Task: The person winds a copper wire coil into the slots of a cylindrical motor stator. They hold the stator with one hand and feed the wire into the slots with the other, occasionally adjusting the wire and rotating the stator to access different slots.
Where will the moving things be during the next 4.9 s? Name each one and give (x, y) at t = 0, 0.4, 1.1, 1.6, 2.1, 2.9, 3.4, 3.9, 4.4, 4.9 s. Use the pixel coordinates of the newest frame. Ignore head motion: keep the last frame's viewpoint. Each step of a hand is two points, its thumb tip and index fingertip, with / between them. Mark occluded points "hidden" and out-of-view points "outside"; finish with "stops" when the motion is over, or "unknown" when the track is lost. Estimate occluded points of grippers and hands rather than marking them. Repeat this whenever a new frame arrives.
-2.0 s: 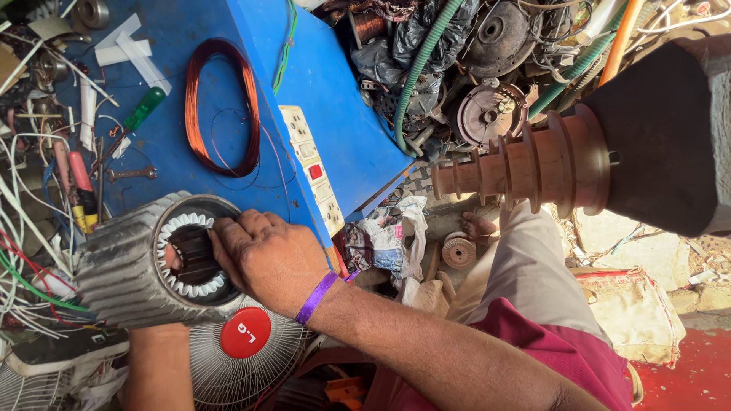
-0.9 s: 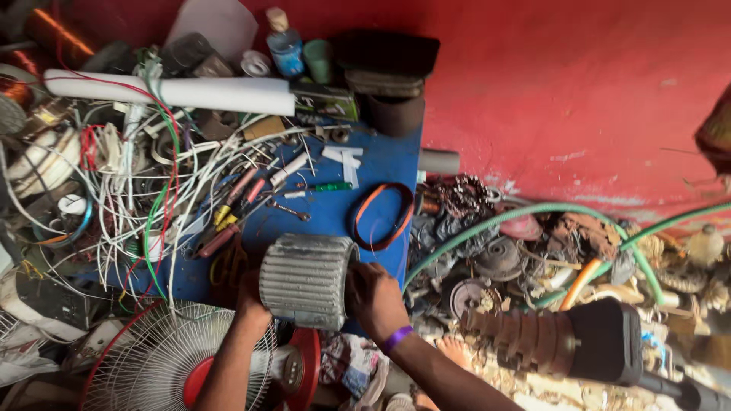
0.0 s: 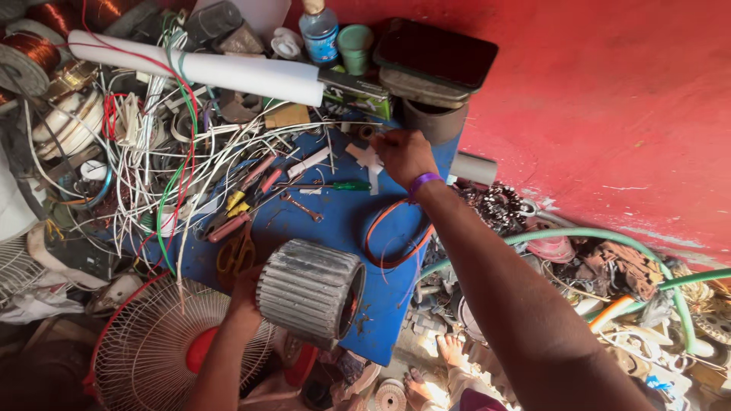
white insulation paper strip: (368, 153) (385, 269) (391, 389) (413, 390) (401, 384) (403, 383) (364, 375) (354, 287) stops
left hand: (269, 272)/(283, 268) (232, 275)/(244, 270) (392, 400)/(395, 377) (382, 400)/(393, 379) (383, 397)/(392, 372) (388, 399)/(394, 368) (329, 390)/(340, 371) (269, 264)/(283, 261) stops
right hand: (372, 139)/(379, 142) (413, 275)/(405, 279) (409, 400)/(407, 383) (422, 406)/(417, 387) (417, 394)/(409, 380) (422, 395)/(421, 382) (388, 384)/(371, 370) (357, 300)/(358, 291) (359, 306)/(359, 298) (360, 295)/(362, 290)

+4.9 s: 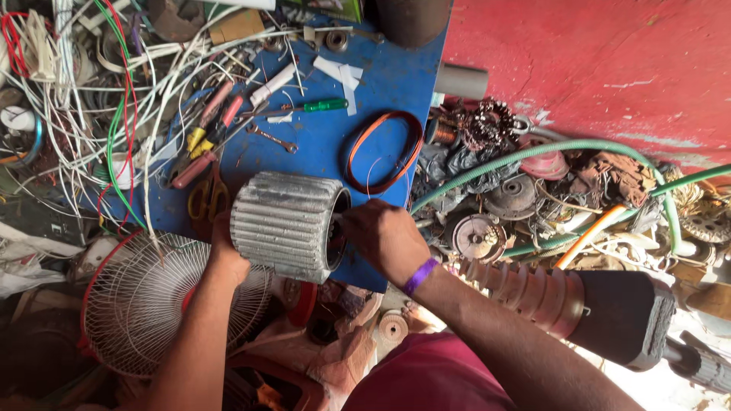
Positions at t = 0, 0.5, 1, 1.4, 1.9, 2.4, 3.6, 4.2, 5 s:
white insulation paper strip: (339, 218) (354, 224) (353, 221) (340, 218) hidden hidden hidden hidden hidden
left hand: (245, 211)/(261, 204) (262, 217)/(269, 210) (243, 197)/(262, 197) (242, 194)/(262, 203) (241, 197)/(260, 203) (248, 198)/(266, 204) (248, 194)/(268, 200) (252, 192)/(268, 192) (258, 192)/(273, 191)
right hand: (345, 226)/(347, 220) (344, 235)/(355, 209) (345, 235)/(361, 213) (346, 230)/(346, 218) (345, 230)/(341, 217) (350, 229)/(343, 216) (341, 217)/(351, 210) stops

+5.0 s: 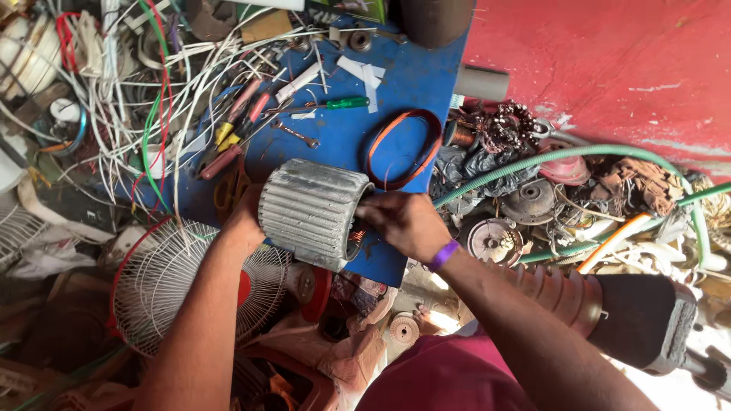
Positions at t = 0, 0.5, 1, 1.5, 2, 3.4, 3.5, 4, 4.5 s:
ribbed grey cylindrical motor stator: (314, 213) (320, 212) (314, 214) (312, 213) (317, 213) (323, 197) stops
left hand: (279, 190)/(293, 190) (283, 190)/(298, 193) (281, 192)/(295, 194) (282, 197)/(292, 197) (283, 186)/(297, 189) (359, 248)/(349, 224) (357, 248)/(349, 224) (358, 245)/(354, 226) (363, 246)/(350, 221)
right hand: (367, 211)/(362, 205) (372, 222)/(363, 205) (363, 242)/(355, 225) (371, 239)/(342, 227) (379, 239)/(355, 233) (390, 233)/(380, 222) (410, 216)/(392, 208) (392, 212)/(388, 206) (371, 234)/(357, 219)

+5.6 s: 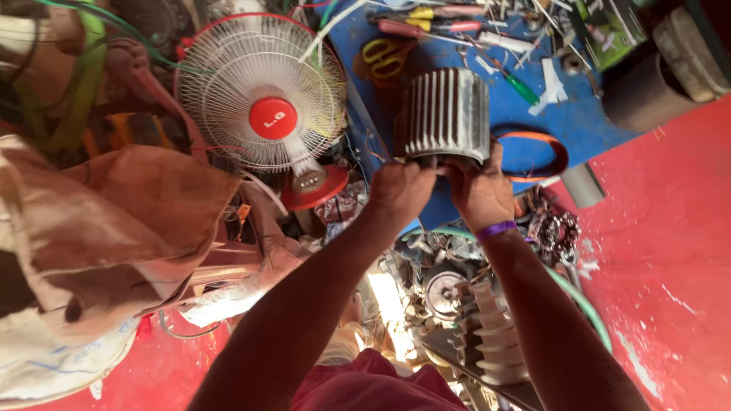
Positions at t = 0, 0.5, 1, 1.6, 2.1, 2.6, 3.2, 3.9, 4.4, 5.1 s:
ribbed grey cylindrical motor stator: (443, 118) (440, 116) (444, 117) (456, 124) (453, 132) (455, 133) (456, 125) stops
left hand: (422, 184)/(422, 182) (417, 181)/(419, 161) (418, 178)/(426, 154) (419, 173)/(401, 149) (433, 169)/(409, 116) (429, 166)/(407, 113) (433, 163)/(408, 105) (427, 169)/(414, 112) (416, 175)/(406, 116) (430, 169)/(405, 114)
right hand: (444, 172)/(448, 163) (436, 170)/(445, 157) (444, 166)/(448, 160) (469, 183)/(502, 176) (447, 178)/(474, 174) (434, 177)/(480, 174) (453, 168)/(479, 166) (472, 181)/(501, 165) (438, 169)/(442, 159) (449, 189)/(461, 174)

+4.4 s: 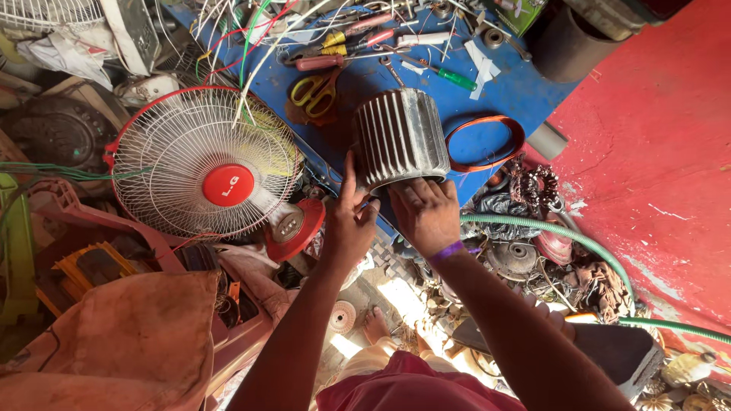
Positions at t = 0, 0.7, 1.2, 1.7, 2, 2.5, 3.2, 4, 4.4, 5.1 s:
ribbed grey cylindrical motor stator: (400, 139) (399, 141) (400, 135) (403, 143) (405, 154) stops
left hand: (375, 204)/(344, 153) (386, 194)/(343, 151) (392, 179)/(347, 136) (399, 192)/(348, 149) (394, 221)/(353, 186) (366, 286)/(365, 287) (331, 299)/(334, 319) (375, 233)/(385, 238) (388, 231)/(392, 210) (386, 237)/(396, 219)
right hand: (394, 193)/(394, 182) (412, 209)/(417, 193) (413, 170)/(440, 168) (418, 182)/(444, 173) (418, 254)/(423, 238) (394, 288)/(371, 271) (406, 286)/(387, 279) (395, 223)/(393, 220) (400, 224)/(396, 215) (409, 215)/(411, 208)

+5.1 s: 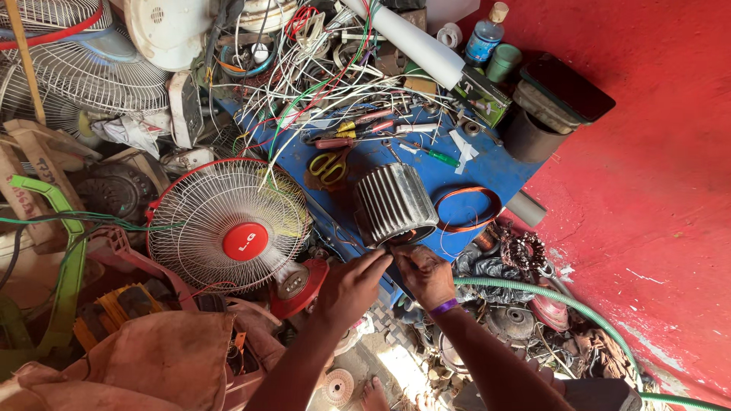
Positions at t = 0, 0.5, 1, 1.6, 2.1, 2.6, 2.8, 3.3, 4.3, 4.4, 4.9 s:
left hand: (376, 272)/(384, 256) (357, 296)/(363, 286) (353, 218)/(345, 201) (398, 257)/(365, 241) (429, 285)/(416, 247) (390, 260)/(389, 245) (386, 254)/(388, 244) (383, 258)/(388, 246) (382, 255)/(387, 244) (382, 258)/(391, 243) (384, 256)/(389, 237)
right hand: (396, 254)/(397, 248) (400, 263)/(387, 250) (394, 254)/(389, 243) (426, 190)/(422, 191) (417, 167)/(420, 167) (403, 262)/(403, 245) (399, 255)/(397, 241) (397, 259)/(394, 240) (400, 259)/(400, 243) (400, 257)/(399, 241) (401, 250)/(406, 233)

